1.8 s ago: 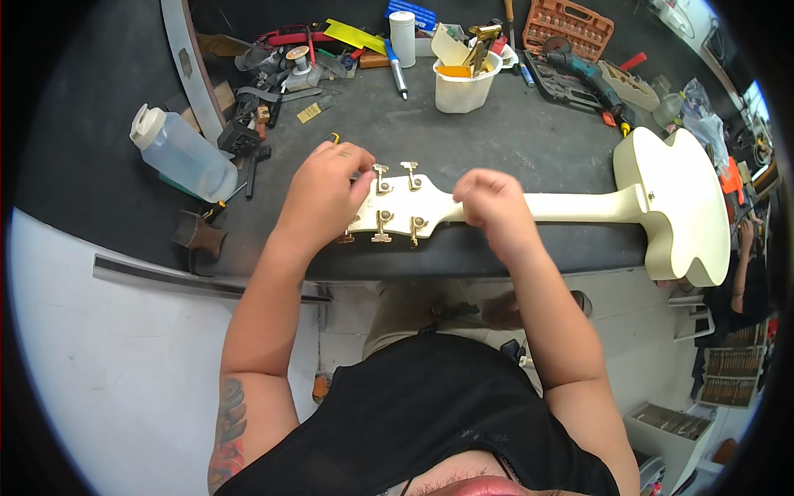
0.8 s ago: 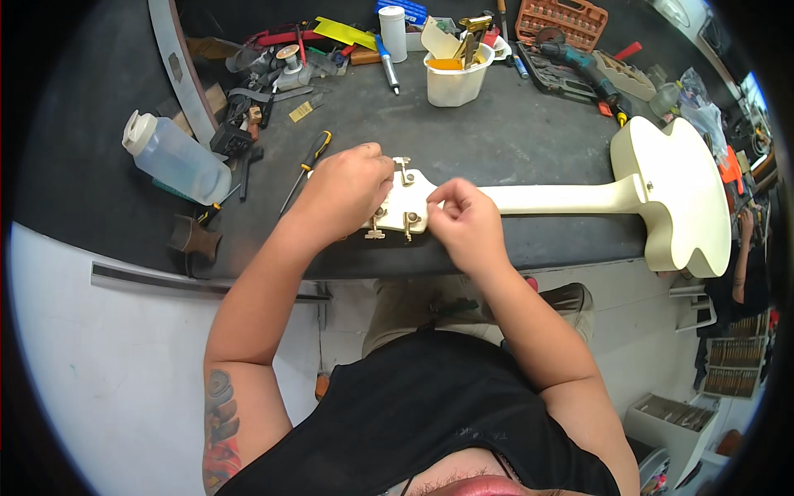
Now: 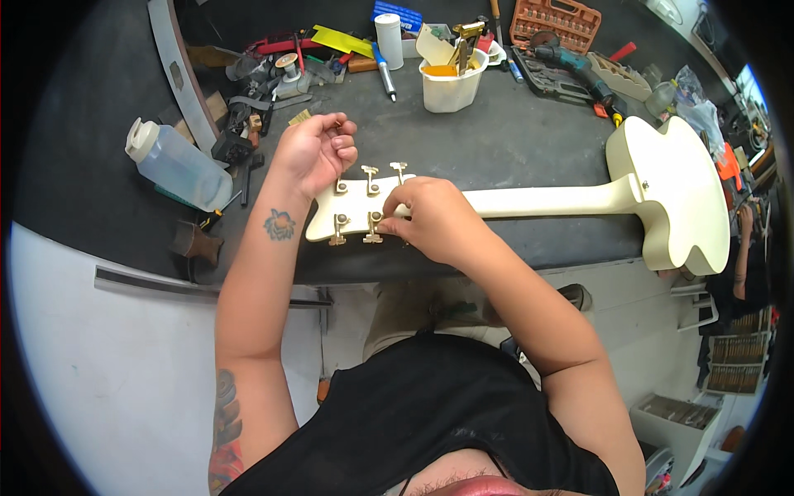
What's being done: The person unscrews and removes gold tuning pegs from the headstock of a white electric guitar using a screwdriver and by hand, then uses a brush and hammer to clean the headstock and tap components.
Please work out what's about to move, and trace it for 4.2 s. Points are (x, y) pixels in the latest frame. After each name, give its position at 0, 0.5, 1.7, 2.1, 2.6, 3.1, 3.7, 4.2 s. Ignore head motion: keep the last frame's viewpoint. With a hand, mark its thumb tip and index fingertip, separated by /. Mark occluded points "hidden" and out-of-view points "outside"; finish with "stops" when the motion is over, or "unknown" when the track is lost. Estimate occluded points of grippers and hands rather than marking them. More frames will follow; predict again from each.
left hand: (334, 113)/(344, 115) (408, 58)/(417, 56) (285, 144)/(288, 129) (323, 132)/(326, 127) (418, 109)/(414, 106) (404, 82)/(396, 81) (328, 157)/(330, 144) (325, 188)/(327, 169)
right hand: (385, 225)/(394, 213) (395, 213)/(395, 205) (430, 35)/(431, 34) (425, 18)/(419, 15) (507, 246)/(505, 236) (496, 251)/(498, 243) (491, 253)/(489, 247) (489, 250)/(488, 243)

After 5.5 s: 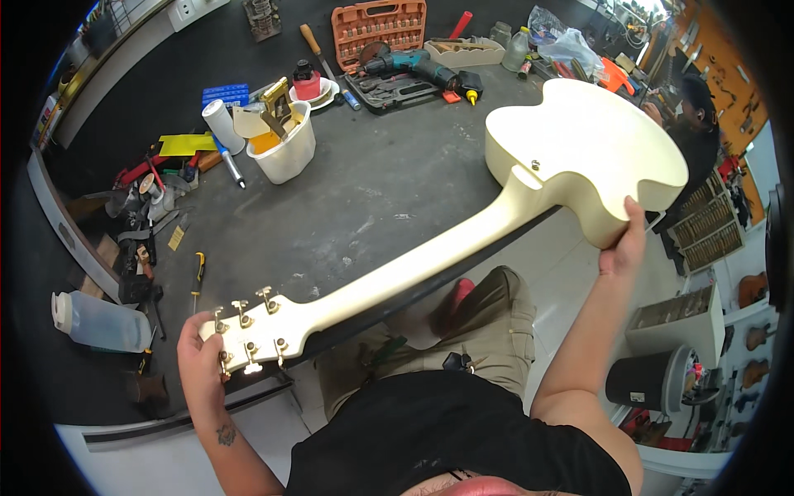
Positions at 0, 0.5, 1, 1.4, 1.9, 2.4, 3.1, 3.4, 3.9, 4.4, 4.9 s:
white electric guitar: (465, 239) (464, 234) (430, 195) (434, 201) (428, 182) (425, 198) (500, 213) (479, 190) (450, 193) (433, 200) (423, 204)
left hand: (217, 337)/(215, 314) (202, 320)/(218, 320) (174, 313)/(198, 313) (182, 320)/(199, 316) (184, 315)/(193, 307) (188, 328)/(196, 315) (179, 346)/(196, 335) (180, 341)/(197, 341) (193, 328)/(213, 334) (208, 321)/(219, 340) (208, 329)/(214, 351)
right hand: (631, 195)/(626, 184) (631, 120)/(636, 113) (604, 99)/(611, 84) (590, 116)/(592, 120) (593, 110)/(569, 118) (609, 97)/(573, 103) (642, 120)/(630, 129) (630, 121)/(622, 139) (617, 108)/(608, 130) (576, 171)/(573, 152) (428, 116)/(425, 115)

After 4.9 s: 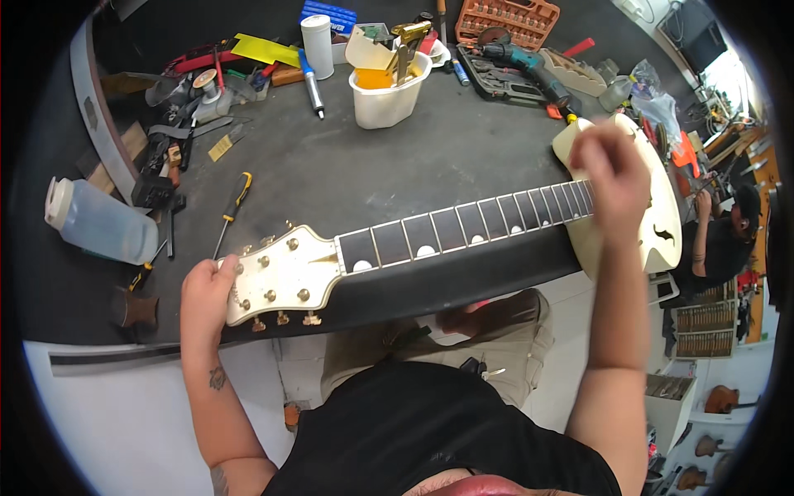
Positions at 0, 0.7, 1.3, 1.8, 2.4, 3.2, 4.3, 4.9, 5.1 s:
white electric guitar: (521, 213) (560, 230) (561, 232) (563, 233) (525, 218) (534, 205) stops
teal cordless drill: (527, 63) (527, 63) (527, 63) (527, 63) (527, 63) (527, 63) (529, 64) (511, 60) (500, 63)
black glue bottle with yellow nozzle: (569, 112) (569, 112) (594, 93) (591, 86) stops
left hand: (233, 256)/(230, 282) (231, 270)/(223, 289) (219, 279)/(218, 295) (220, 275)/(219, 289) (240, 231)/(235, 258) (239, 194)/(225, 196) (239, 195)/(230, 171) stops
right hand: (583, 142)/(578, 138) (604, 132)/(609, 133) (619, 87)/(621, 85) (606, 74)/(616, 72) (490, 343)/(487, 315) (432, 266)/(445, 227) (544, 86)/(564, 75) (537, 91)/(536, 65) (519, 91)/(519, 66)

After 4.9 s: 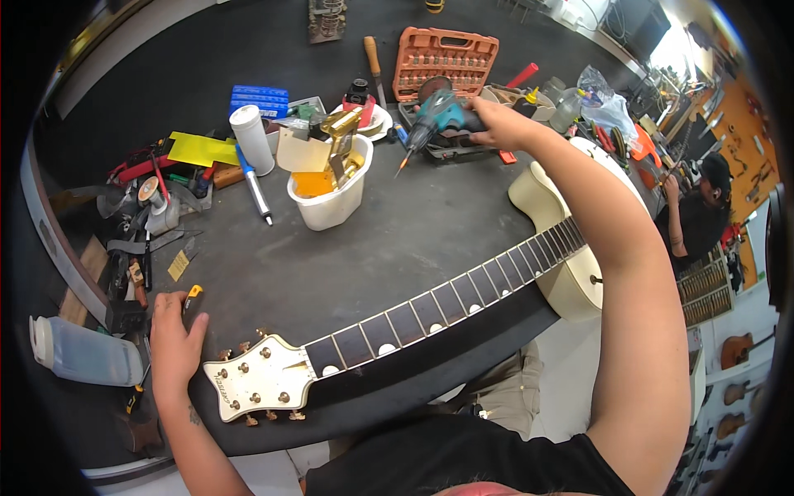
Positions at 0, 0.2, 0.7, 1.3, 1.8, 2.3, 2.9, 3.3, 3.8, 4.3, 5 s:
white electric guitar: (506, 274) (506, 274) (506, 274) (506, 274) (506, 274) (506, 274) (491, 265) (493, 263) (495, 262) (518, 269) (518, 269)
chrome deep socket: hidden hidden hidden hidden (463, 133) (237, 354) (246, 334) (236, 332) (249, 340) (299, 363) hidden
left hand: (201, 318)/(186, 295) (200, 319)/(185, 296) (198, 325)/(184, 299) (199, 325)/(184, 299) (177, 328)/(161, 301) (245, 363)/(240, 343) (260, 341)/(251, 335) (254, 331)/(245, 339) (254, 351)/(248, 332) (295, 358)/(309, 349) (432, 448)/(453, 436)
right hand: (477, 135)/(471, 106) (458, 139)/(453, 111) (492, 122)/(508, 125) (497, 114)/(501, 119) (482, 136)/(481, 137) (310, 379)/(300, 346) (329, 369)/(319, 338) (329, 371)/(322, 343) (331, 368)/(318, 339) (334, 390)/(321, 361) (509, 96)/(510, 95)

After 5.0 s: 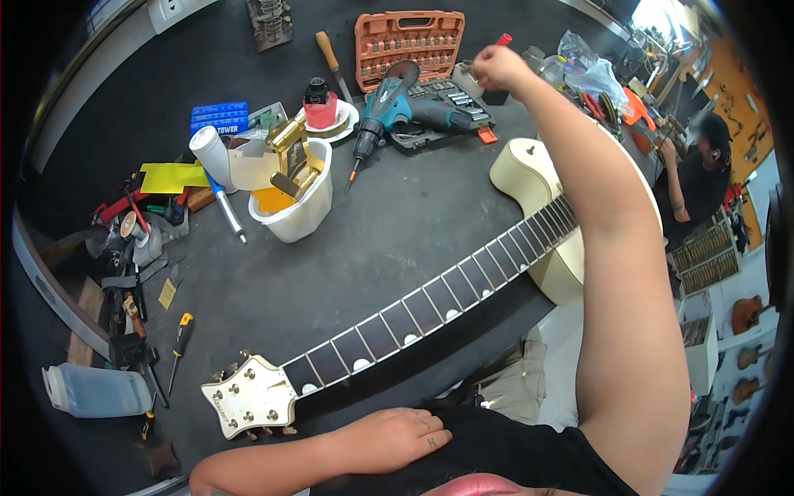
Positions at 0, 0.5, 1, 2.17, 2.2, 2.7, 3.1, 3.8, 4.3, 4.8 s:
teal cordless drill: (399, 110) (399, 110) (399, 110) (399, 110) (399, 110) (399, 110) (399, 110) (399, 110) (403, 107) (424, 71)
chrome deep socket: hidden hidden hidden (213, 355) (215, 355) (218, 366) (221, 374) (231, 365) (238, 359) (214, 348)
left hand: (429, 450)/(450, 436) (428, 450)/(450, 429) (433, 448)/(446, 434) (232, 359)/(234, 342) (234, 360)/(232, 346) (259, 366)/(245, 356) (247, 362)/(240, 345) (252, 357)/(246, 348) (259, 360)/(247, 364) (225, 345)/(226, 346)
right hand: (485, 72)/(487, 71) (480, 104)/(479, 99) (458, 100)/(476, 92) (262, 370)/(270, 351) (265, 365)/(276, 347) (265, 371)/(270, 354) (234, 375)/(243, 352) (250, 366)/(248, 354) (416, 94)/(426, 73) (453, 93)/(454, 74)

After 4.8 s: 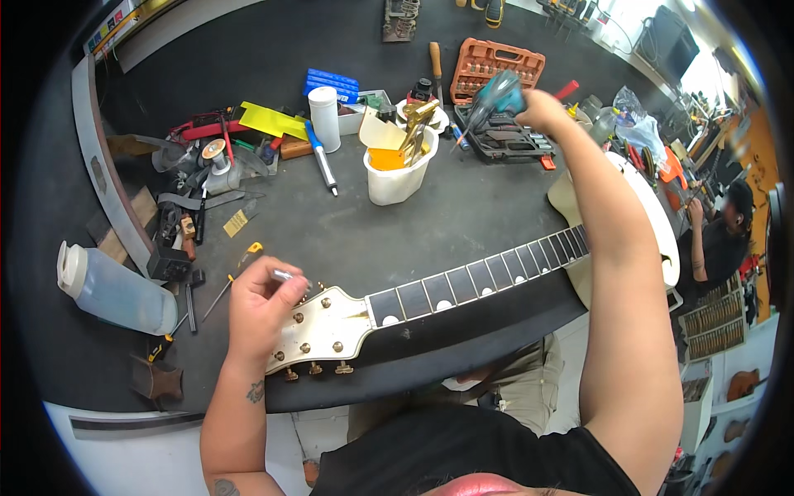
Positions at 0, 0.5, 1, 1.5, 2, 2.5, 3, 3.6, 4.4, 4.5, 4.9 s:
teal cordless drill: (502, 97) (720, 205) (736, 345) (731, 294) (499, 151) (459, 184) (479, 195) stops
chrome deep socket: (287, 277) (276, 266) (267, 257) (269, 247) (272, 236) (274, 235) (274, 247) (279, 250) (285, 249) stops
left hand: (300, 276)/(298, 278) (267, 266)/(265, 253) (269, 268)/(269, 250) (269, 251)/(267, 237) (270, 241)/(268, 229) (274, 241)/(271, 231) (276, 253)/(272, 240) (279, 256)/(274, 244) stops
right hand: (525, 121)/(527, 105) (736, 218)/(705, 192) (739, 370)/(737, 317) (731, 309)/(728, 282) (519, 171)/(515, 132) (481, 193)/(467, 158) (516, 121)/(517, 119) (508, 122)/(512, 120) (499, 116)/(506, 118) (500, 124)/(501, 126) (496, 107)/(496, 111)

